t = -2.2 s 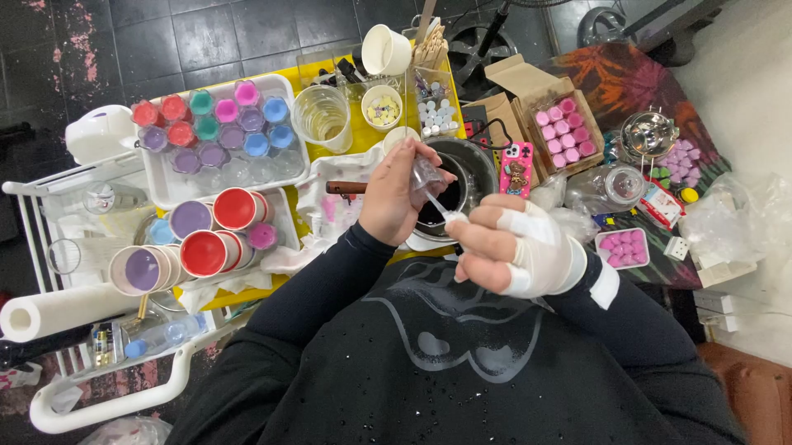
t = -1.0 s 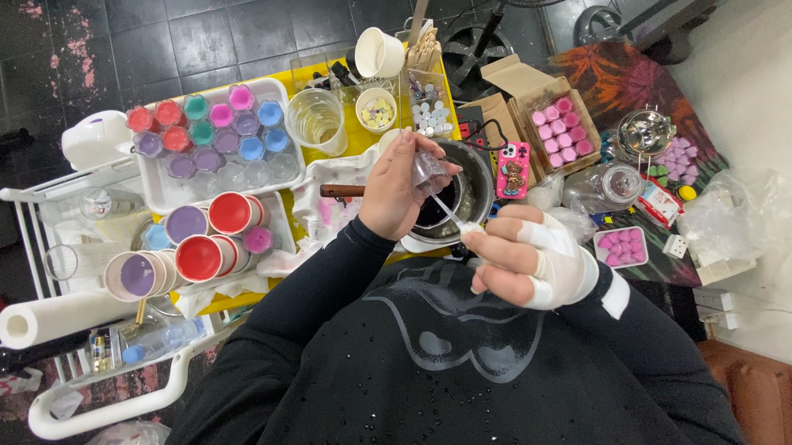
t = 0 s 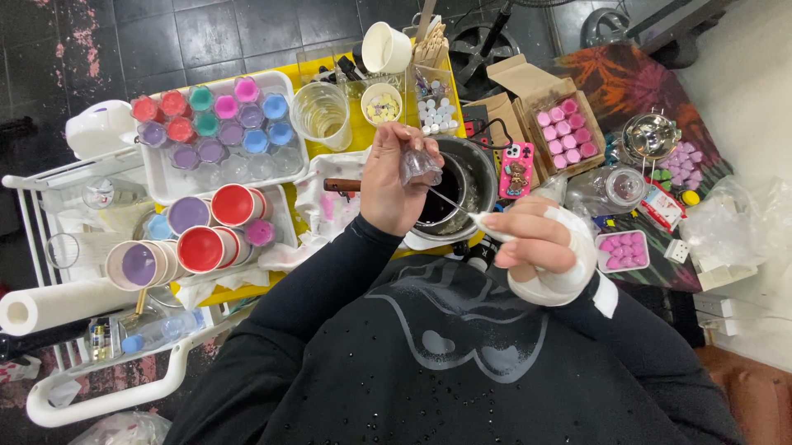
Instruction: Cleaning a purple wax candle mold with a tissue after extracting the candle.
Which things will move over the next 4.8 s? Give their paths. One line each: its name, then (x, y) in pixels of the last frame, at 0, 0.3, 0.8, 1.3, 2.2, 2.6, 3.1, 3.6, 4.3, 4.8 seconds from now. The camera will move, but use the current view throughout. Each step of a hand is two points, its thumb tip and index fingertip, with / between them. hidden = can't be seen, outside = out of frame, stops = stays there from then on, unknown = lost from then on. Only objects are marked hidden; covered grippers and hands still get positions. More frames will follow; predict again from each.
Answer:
thin metal spatula with white wrapped handle: (475, 218) (482, 201) (478, 192) (474, 195) (470, 195) (482, 198) (473, 192) (502, 204) (452, 207) (449, 232)
left hand: (384, 130)/(403, 139) (384, 131)/(406, 143) (377, 130)/(401, 141) (378, 131)/(400, 142) (377, 132)/(400, 142) (379, 131)/(400, 138) (379, 132)/(400, 141) (382, 134)/(403, 124) (402, 127)/(415, 151) (400, 122)/(420, 157)
right hand: (491, 249)/(517, 244) (497, 238)/(525, 231) (498, 220)/(527, 218) (491, 226)/(516, 218) (483, 226)/(509, 220) (502, 229)/(531, 223) (487, 223)/(515, 214) (538, 241)/(567, 229) (453, 253)/(471, 247) (448, 277)/(462, 273)

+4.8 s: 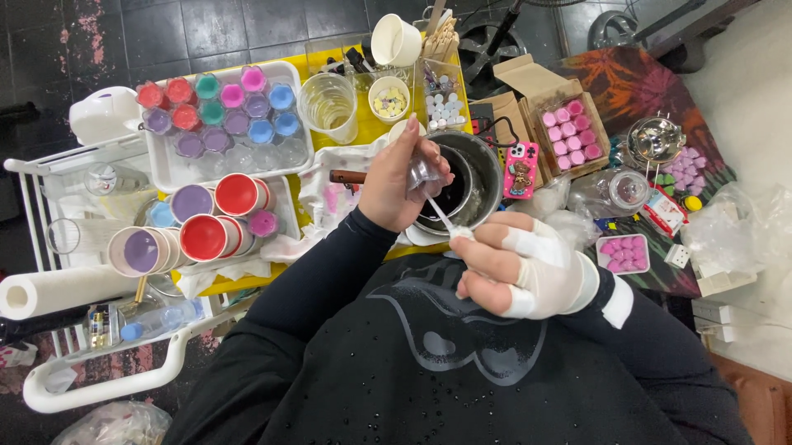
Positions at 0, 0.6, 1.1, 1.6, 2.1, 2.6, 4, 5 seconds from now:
thin metal spatula with white wrapped handle: (455, 232) (457, 221) (473, 230) (478, 244) (493, 228) (476, 218) (475, 201) (471, 204)
left hand: (407, 120)/(426, 156) (417, 124)/(437, 156) (424, 130)/(442, 160) (426, 133)/(443, 161) (414, 127)/(433, 154) (381, 129)/(414, 146) (376, 130)/(407, 143) (367, 129)/(399, 139)
right hand: (453, 278)/(467, 275) (453, 271)/(471, 267) (471, 279)/(493, 274) (477, 292)/(500, 291) (496, 278)/(529, 267) (495, 246)/(519, 240) (487, 229)/(514, 228) (487, 233)/(511, 228)

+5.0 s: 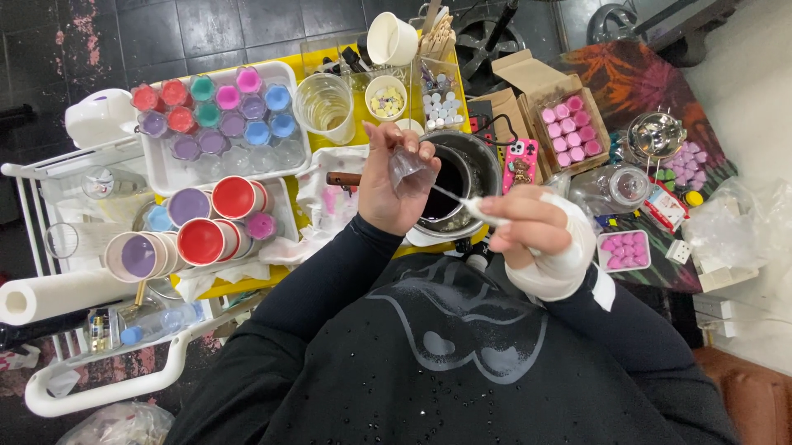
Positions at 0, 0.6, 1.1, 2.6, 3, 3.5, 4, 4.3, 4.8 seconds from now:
small clear plastic candle mold: (411, 171) (410, 175) (411, 174) (378, 189) (375, 195) (375, 189) (378, 196) (391, 192) (403, 187)
thin metal spatula with white wrapped handle: (469, 204) (480, 224) (491, 222) (476, 194) (496, 181) (533, 192) (550, 193) (543, 183) (536, 166)
left hand: (365, 129)/(397, 140) (366, 131)/(396, 142) (366, 131)/(398, 142) (351, 168)/(370, 149) (354, 169)/(367, 153) (334, 167)/(367, 167) (355, 167)/(377, 166) (368, 165)/(394, 163) (374, 164)/(398, 157)
right hand: (486, 233)/(509, 228) (509, 261)/(536, 249) (520, 257)/(547, 248) (487, 202)/(486, 198) (519, 187)/(531, 173) (564, 195)/(580, 184) (581, 198)/(600, 187) (572, 183)/(590, 170) (576, 152)/(578, 146)

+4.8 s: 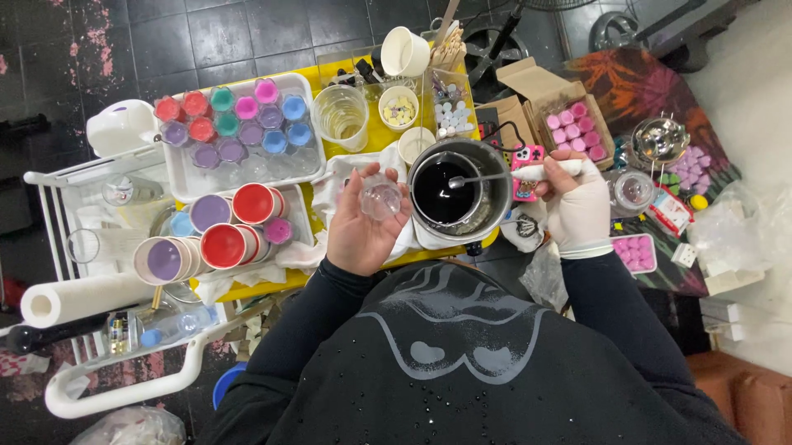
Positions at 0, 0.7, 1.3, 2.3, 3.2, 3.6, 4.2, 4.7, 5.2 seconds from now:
small clear plastic candle mold: (380, 197) (408, 169) (417, 174) (418, 176) (423, 174) (413, 170) (423, 173) stops
thin metal spatula with white wrapped handle: (515, 174) (510, 184) (477, 204) (475, 211) (456, 216) (479, 224) (477, 230) (462, 209) (452, 219)
left hand: (351, 175)/(375, 168) (383, 147)/(389, 138) (398, 149)/(398, 136) (402, 151)/(397, 135) (407, 148)/(408, 135) (401, 155)/(404, 125) (413, 157)/(414, 130) (391, 132)/(417, 147) (389, 131)/(419, 146)
right hand: (553, 160)/(556, 155) (589, 176)/(582, 173) (497, 252)/(522, 231) (498, 255)/(524, 234) (468, 269)/(477, 251) (494, 271)/(512, 251) (489, 280)/(502, 264) (465, 252)/(487, 238) (453, 272)/(468, 257)

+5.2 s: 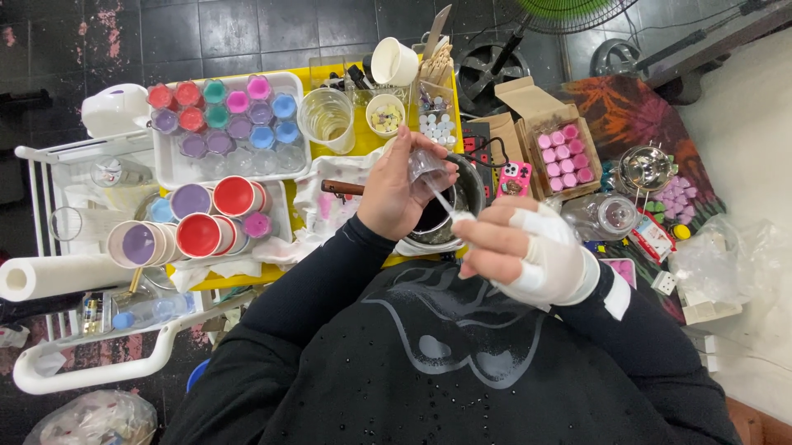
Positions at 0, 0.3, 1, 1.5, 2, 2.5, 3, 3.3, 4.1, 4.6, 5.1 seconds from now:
small clear plastic candle mold: (427, 173) (430, 175) (434, 177) (436, 180) (432, 179) (425, 175) (418, 175) (417, 177) stops
thin metal spatula with white wrapped handle: (457, 216) (452, 228) (455, 236) (465, 243) (470, 244) (467, 221) (471, 218) (483, 211) (482, 231) (490, 218) (485, 213)
left hand: (397, 128)/(426, 146) (401, 130)/(429, 149) (404, 133)/(433, 154) (407, 136)/(436, 156) (402, 135)/(432, 154) (383, 139)/(422, 154) (367, 145)/(407, 154) (368, 147)/(408, 157) (361, 147)/(399, 157) stops
right hand: (453, 269)/(471, 253) (453, 280)/(462, 267) (460, 287)/(463, 278) (473, 296)/(481, 287) (475, 297)/(489, 282) (470, 264)/(497, 254) (487, 254)/(511, 242) (508, 247)/(531, 237) (508, 277)/(537, 258) (522, 259)/(546, 241) (524, 254)/(539, 238)

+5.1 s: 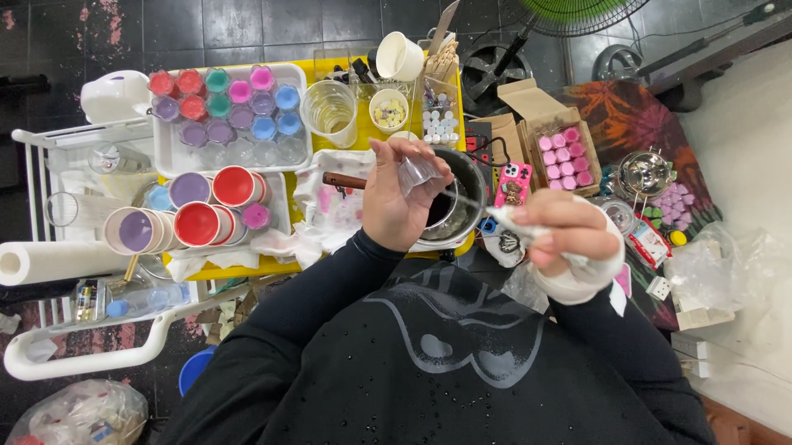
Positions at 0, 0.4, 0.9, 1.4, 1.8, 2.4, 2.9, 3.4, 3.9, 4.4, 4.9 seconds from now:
small clear plastic candle mold: (420, 177) (419, 176) (420, 175) (417, 175) (422, 181) (434, 188) (435, 189) (430, 188) (426, 179) (421, 176) (421, 172)
thin metal spatula with white wrapped handle: (493, 213) (496, 220) (492, 208) (476, 202) (489, 220) (466, 224) (467, 231) (491, 239) (474, 218) stops
left hand: (372, 144)/(411, 158) (372, 143)/(411, 159) (374, 143)/(412, 158) (370, 143)/(408, 157) (379, 149)/(416, 162) (397, 151)/(434, 166) (399, 149)/(436, 167) (406, 156)/(433, 161) (404, 146)/(429, 151) (399, 146)/(420, 155) (396, 145)/(418, 154)
right hand: (530, 255)/(546, 240) (533, 263)/(554, 248) (524, 246)/(546, 231) (493, 248)/(519, 229) (508, 263)/(538, 244) (467, 271)/(483, 260) (474, 281)/(486, 271) (505, 294)/(535, 280) (480, 262)/(509, 252) (484, 256)/(513, 245) (492, 254)/(520, 237)

